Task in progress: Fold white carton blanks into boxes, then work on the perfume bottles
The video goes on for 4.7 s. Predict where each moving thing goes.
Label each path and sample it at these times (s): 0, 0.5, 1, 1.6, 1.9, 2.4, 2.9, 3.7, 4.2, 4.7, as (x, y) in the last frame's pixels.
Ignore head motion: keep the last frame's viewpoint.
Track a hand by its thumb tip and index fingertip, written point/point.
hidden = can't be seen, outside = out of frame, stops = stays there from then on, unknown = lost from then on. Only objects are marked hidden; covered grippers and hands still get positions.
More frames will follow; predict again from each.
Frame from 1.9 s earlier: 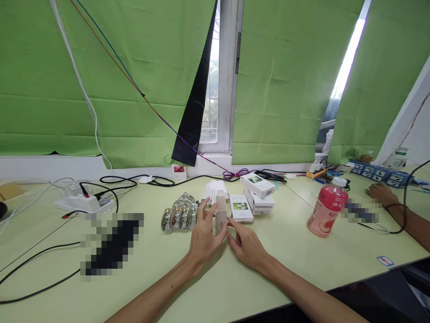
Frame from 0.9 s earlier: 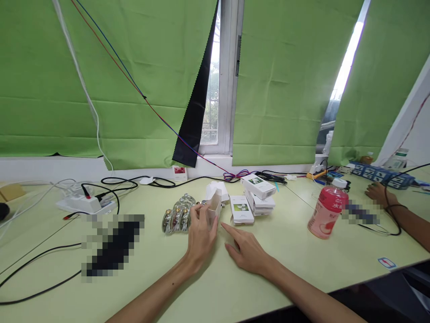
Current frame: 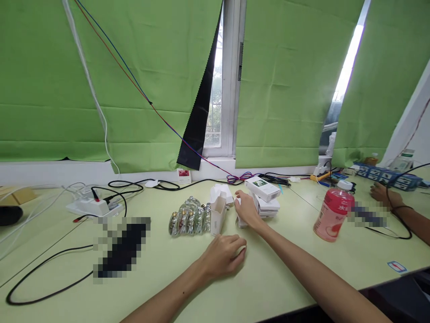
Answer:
white folding cardboard insert blank: (221, 192) (221, 192) (220, 193) (222, 190) (224, 185) (226, 172) (234, 198) (243, 233) stops
left hand: (241, 249)/(242, 252) (242, 256)/(239, 263) (243, 256)/(238, 265) (242, 255)/(239, 264) (242, 255)/(238, 263) (243, 252)/(243, 259) (239, 237)/(241, 228) (245, 239)/(239, 222) (243, 238)/(233, 222) (239, 232)/(232, 220)
right hand: (237, 200)/(234, 194) (232, 199)/(232, 195) (229, 200)/(231, 194) (232, 189)/(233, 185) (235, 183)/(236, 180) (238, 171)/(242, 174) (249, 198)/(251, 195) (250, 225)/(247, 222) (247, 222)/(244, 225) (250, 240)/(240, 214)

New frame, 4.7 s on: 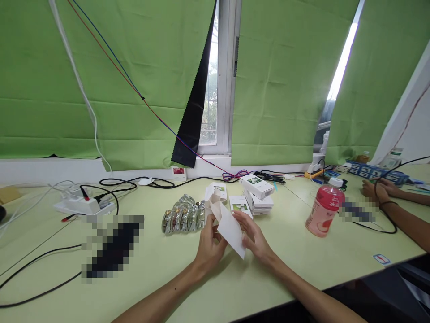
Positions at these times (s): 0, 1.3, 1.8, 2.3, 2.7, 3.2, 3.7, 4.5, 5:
white folding cardboard insert blank: (231, 230) (230, 223) (229, 222) (229, 223) (230, 223) (234, 218) stops
right hand: (243, 237)/(233, 212) (239, 233)/(235, 214) (236, 234)/(234, 211) (235, 235)/(233, 211) (236, 234)/(233, 211) (248, 220)/(237, 229) (248, 218)/(239, 230) (243, 222)/(231, 215) (241, 224)/(232, 212)

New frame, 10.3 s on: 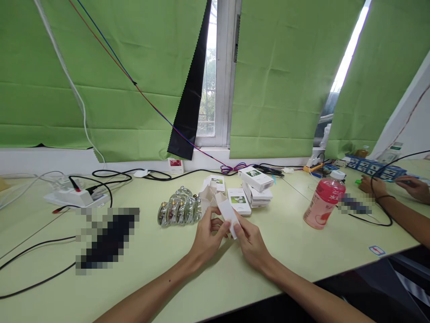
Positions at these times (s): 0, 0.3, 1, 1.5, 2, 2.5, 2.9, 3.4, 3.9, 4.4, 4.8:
left hand: (230, 221)/(224, 216) (229, 220)/(224, 217) (231, 221)/(224, 216) (230, 221)/(223, 216) (230, 222)/(225, 214) (233, 227)/(228, 216) (234, 230)/(230, 220) stops
right hand: (235, 223)/(227, 209) (235, 223)/(226, 208) (235, 225)/(229, 207) (236, 227)/(231, 205) (232, 234)/(230, 206) (233, 230)/(229, 213) (232, 228)/(232, 224) (235, 225)/(238, 232) (235, 224)/(240, 234) (237, 222)/(243, 234) (239, 220)/(245, 232)

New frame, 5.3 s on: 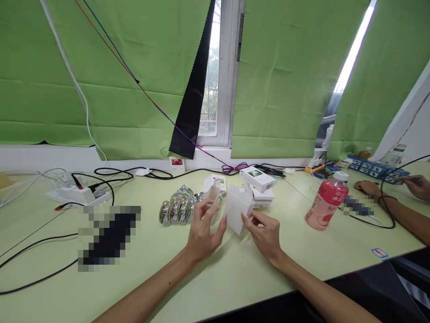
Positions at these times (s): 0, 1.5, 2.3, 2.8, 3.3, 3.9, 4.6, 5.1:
white open-topped carton box: (212, 199) (213, 205) (226, 229) (232, 234) (236, 237) (235, 237) (232, 236) (231, 237)
white folding cardboard insert blank: (238, 209) (238, 208) (248, 198) (251, 195) (249, 197) (250, 197) (245, 201) (241, 204)
left hand: (221, 216)/(222, 209) (212, 204)/(209, 206) (217, 208)/(218, 203) (225, 213)/(227, 203) (228, 215)/(232, 205) (223, 212)/(229, 202) (218, 208)/(226, 202) (218, 207)/(226, 205)
right hand: (244, 214)/(251, 229) (248, 207)/(254, 228) (259, 200)/(258, 222) (264, 200)/(262, 222) (260, 203)/(263, 222) (260, 204)/(264, 223) (254, 209)/(260, 225) (250, 211)/(256, 226)

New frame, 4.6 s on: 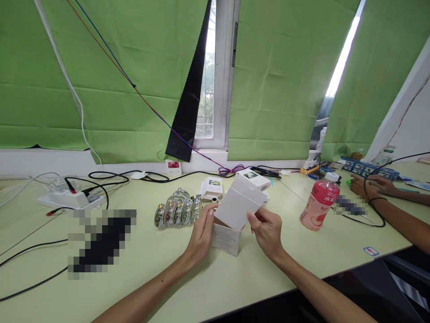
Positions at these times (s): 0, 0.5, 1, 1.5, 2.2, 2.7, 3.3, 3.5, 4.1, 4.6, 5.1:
white folding cardboard insert blank: (240, 203) (236, 206) (236, 208) (235, 208) (235, 210) (234, 209) (233, 209) (231, 211) (229, 206) stops
left hand: (213, 211)/(221, 204) (213, 210)/(221, 208) (214, 211)/(221, 210) (213, 212)/(220, 212) (214, 213)/(221, 214) (215, 214)/(221, 214) (214, 215)/(222, 212) (214, 214)/(222, 212) (211, 209)/(218, 206) stops
right hand: (248, 210)/(254, 226) (244, 213)/(250, 228) (243, 214)/(248, 226) (243, 214)/(245, 223) (244, 215)/(246, 226) (244, 214)/(244, 223) (242, 214)/(242, 222) (240, 216)/(243, 227) (239, 215)/(237, 220) (241, 213)/(236, 214) (243, 212)/(237, 207)

